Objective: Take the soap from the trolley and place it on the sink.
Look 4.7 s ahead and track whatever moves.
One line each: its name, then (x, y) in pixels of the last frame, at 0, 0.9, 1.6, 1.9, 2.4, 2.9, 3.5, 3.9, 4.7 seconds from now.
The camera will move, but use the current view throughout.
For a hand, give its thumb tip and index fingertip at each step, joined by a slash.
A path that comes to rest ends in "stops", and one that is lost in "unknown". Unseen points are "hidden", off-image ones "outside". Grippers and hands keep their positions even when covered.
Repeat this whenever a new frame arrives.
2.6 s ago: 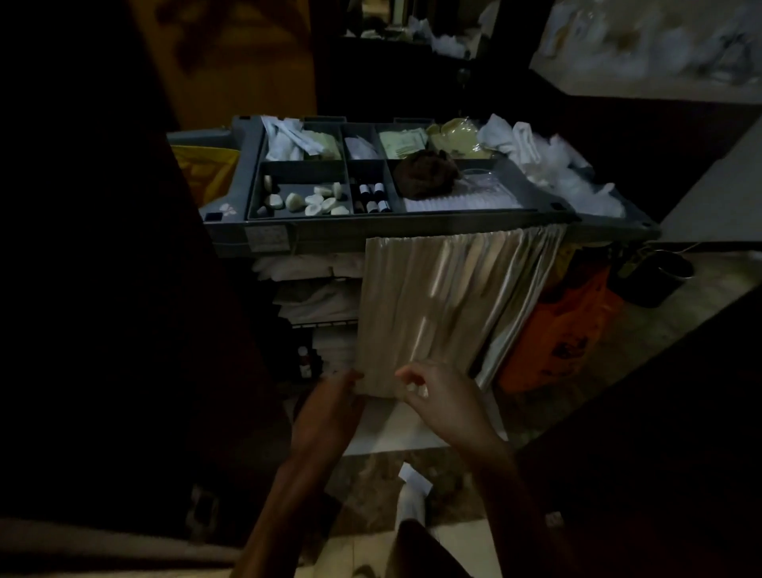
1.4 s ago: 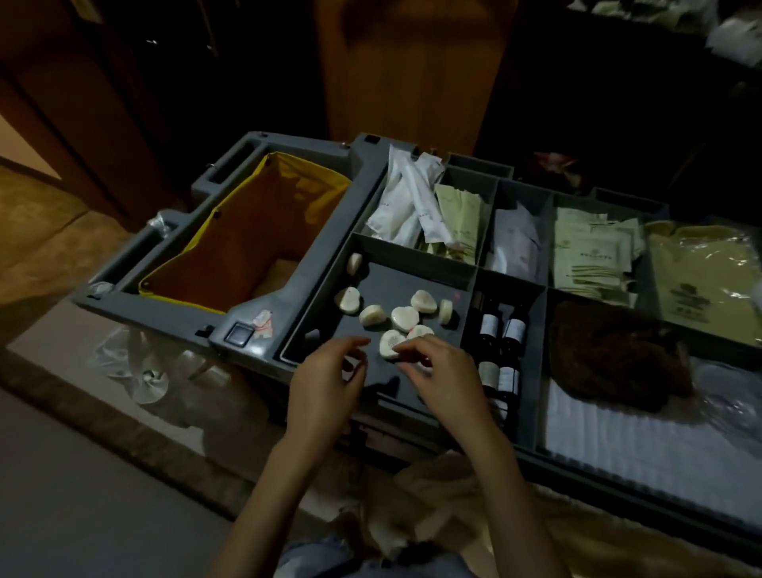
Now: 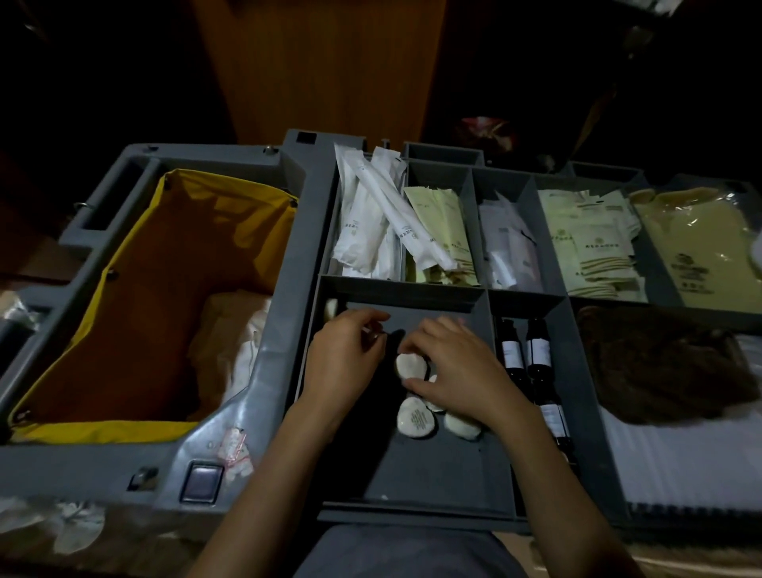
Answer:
small white heart-shaped soap: (411, 366) (414, 325) (366, 293) (353, 285) (358, 287) (377, 296) (386, 319) (601, 433) hidden
small white heart-shaped soap: (427, 338) (427, 338) (427, 338) (427, 337) (428, 335) (428, 333) (424, 349) (652, 460) hidden
small white heart-shaped soap: (371, 359) (371, 359) (371, 359) (370, 349) (386, 344) (376, 351) (376, 351) (376, 351) hidden
left hand: (381, 332)/(386, 310) (398, 333)/(397, 310) (370, 299)/(362, 287) (358, 290)/(349, 279) (362, 292)/(354, 280) (382, 302)/(373, 288) (389, 325)/(383, 314) (607, 444)/(603, 427) unknown
right hand: (401, 381)/(401, 352) (425, 320)/(416, 291) (418, 320)/(411, 295) (371, 339)/(376, 312) (383, 354)/(384, 330) (429, 339)/(425, 301) (415, 348)/(419, 336) (648, 461)/(660, 443) unknown

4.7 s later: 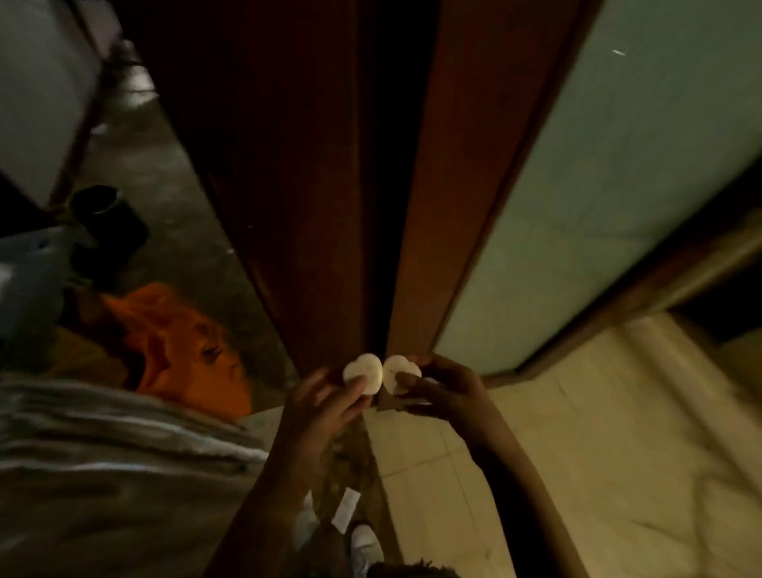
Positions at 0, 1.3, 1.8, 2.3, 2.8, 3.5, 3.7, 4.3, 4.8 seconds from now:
small white heart-shaped soap: (363, 374) (698, 342) outside outside outside outside outside outside outside
small white heart-shaped soap: (401, 374) (715, 379) outside outside outside outside outside outside outside
left hand: (356, 367)/(349, 357) (706, 344)/(691, 344) outside outside outside outside outside outside outside
right hand: (404, 376)/(397, 365) (731, 373)/(731, 364) outside outside outside outside outside outside outside

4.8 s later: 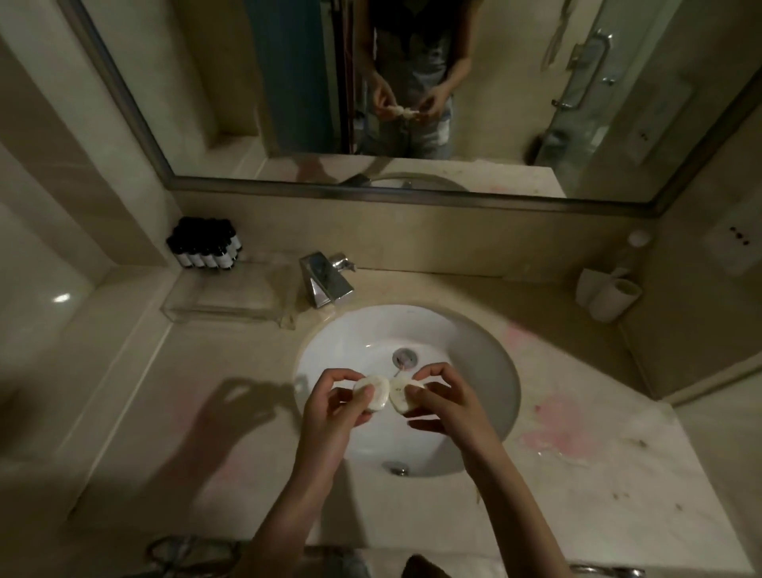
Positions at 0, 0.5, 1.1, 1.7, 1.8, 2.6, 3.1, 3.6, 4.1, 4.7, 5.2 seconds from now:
small white heart-shaped soap: (371, 393) (399, 352) (396, 314) (395, 315) (384, 322) (294, 357) (218, 337) (213, 293) (226, 275) (201, 303) (219, 290)
small white heart-shaped soap: (406, 394) (430, 354) (424, 315) (423, 315) (412, 320) (324, 346) (247, 330) (242, 289) (254, 266) (236, 289) (242, 288)
left hand: (371, 388)/(363, 380) (399, 349)/(391, 342) (395, 311)/(388, 305) (394, 311)/(386, 306) (384, 318)/(376, 312) (292, 356)/(290, 347) (216, 333)/(217, 326) (212, 291)/(207, 284) (224, 274)/(220, 267) (197, 305)/(196, 298) (215, 290)/(212, 283)
right hand: (408, 386)/(412, 382) (433, 348)/(436, 346) (427, 310)/(428, 309) (426, 307)/(426, 306) (416, 313)/(415, 311) (327, 337)/(322, 332) (245, 329)/(246, 321) (236, 305)/(242, 285) (245, 279)/(254, 262) (227, 297)/(239, 285) (232, 297)/(244, 282)

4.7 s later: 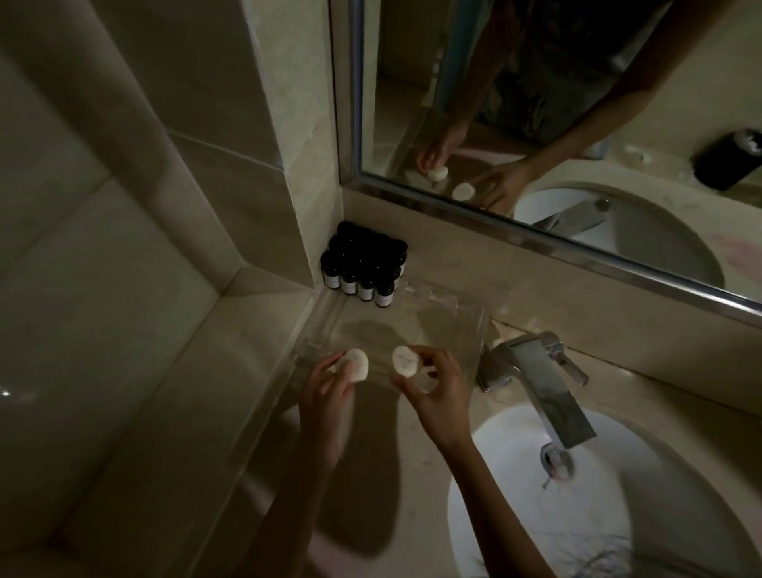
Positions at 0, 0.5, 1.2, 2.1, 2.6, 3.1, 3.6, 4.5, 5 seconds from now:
small white heart-shaped soap: (354, 365) (383, 356) (382, 358) (378, 397) (359, 396) (238, 355) (241, 344) (240, 332) (237, 315)
small white heart-shaped soap: (406, 360) (412, 359) (413, 360) (422, 404) (407, 392) (251, 300) (249, 288) (246, 276) (246, 276)
left hand: (348, 366)/(348, 354) (379, 356)/(375, 342) (377, 357)/(373, 344) (377, 401)/(372, 385) (361, 398)/(354, 386) (229, 360)/(222, 359) (232, 343)/(227, 343) (244, 339)/(227, 331) (237, 328)/(225, 324)
right hand: (393, 373)/(408, 352) (399, 373)/(414, 348) (399, 373)/(415, 350) (408, 425)/(424, 396) (394, 416)/(407, 382) (252, 317)/(252, 280) (264, 318)/(250, 294) (275, 348)/(256, 331) (266, 346)/(240, 315)

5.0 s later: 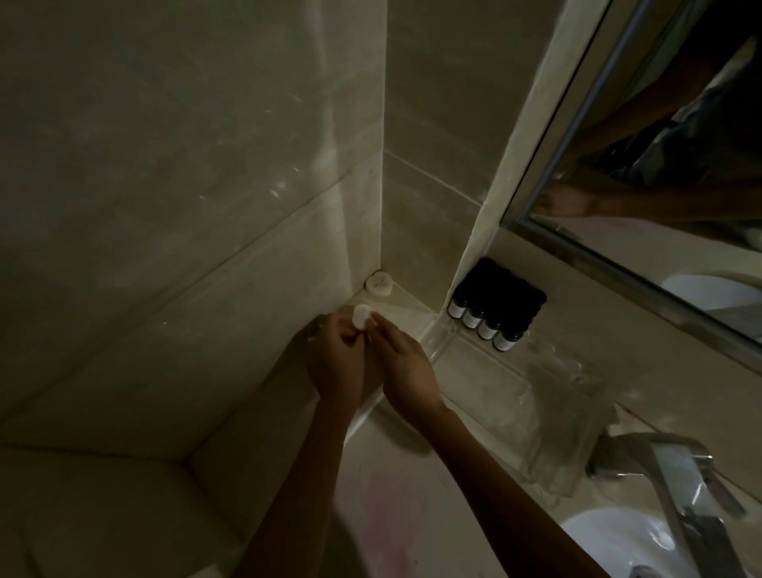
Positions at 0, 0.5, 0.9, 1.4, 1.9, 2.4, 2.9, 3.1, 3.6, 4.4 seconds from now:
small white heart-shaped soap: (363, 317) (361, 299) (359, 300) (359, 300) (359, 300) (359, 300) hidden hidden hidden hidden
left hand: (365, 330)/(355, 323) (358, 320)/(353, 309) (354, 319)/(352, 307) (386, 404)/(376, 387) outside outside unknown
right hand: (382, 354)/(369, 319) (363, 333)/(364, 313) (359, 329)/(358, 308) (428, 424)/(413, 396) outside outside unknown

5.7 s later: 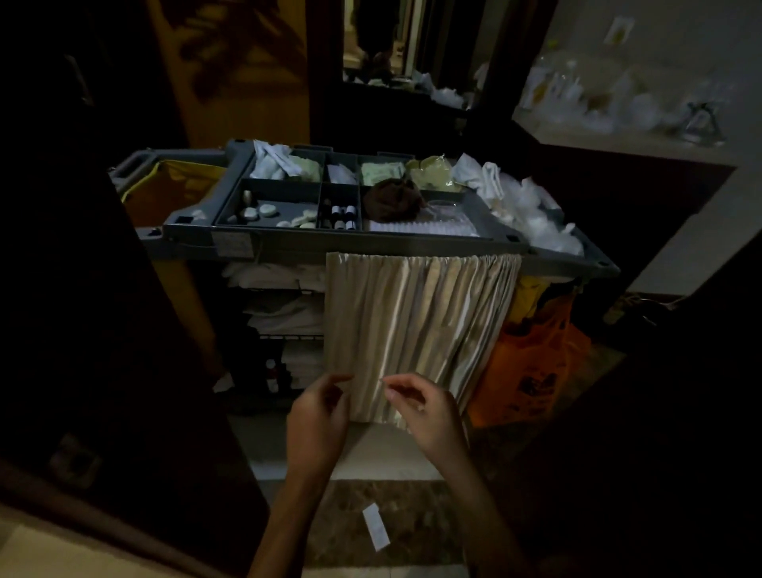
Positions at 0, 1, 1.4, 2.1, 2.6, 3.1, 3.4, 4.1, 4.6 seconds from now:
small white heart-shaped soap: (268, 210) (268, 210) (268, 210) (268, 210) (268, 209) (268, 209) (271, 206) (266, 186) (319, 174)
left hand: (349, 396)/(354, 378) (292, 322)/(305, 300) (289, 243)/(297, 228) (275, 194)/(281, 186) (250, 194)/(252, 186) (249, 195)/(251, 186) (253, 197)/(251, 187) (264, 186)/(266, 185) (317, 174)/(319, 173)
right hand: (385, 391)/(381, 380) (335, 300)/(327, 293) (316, 229)/(310, 223) (307, 181)/(305, 177) (265, 206)/(271, 203) (263, 213)/(265, 206) (268, 209)/(267, 203) (273, 179)/(270, 171) (333, 167)/(332, 159)

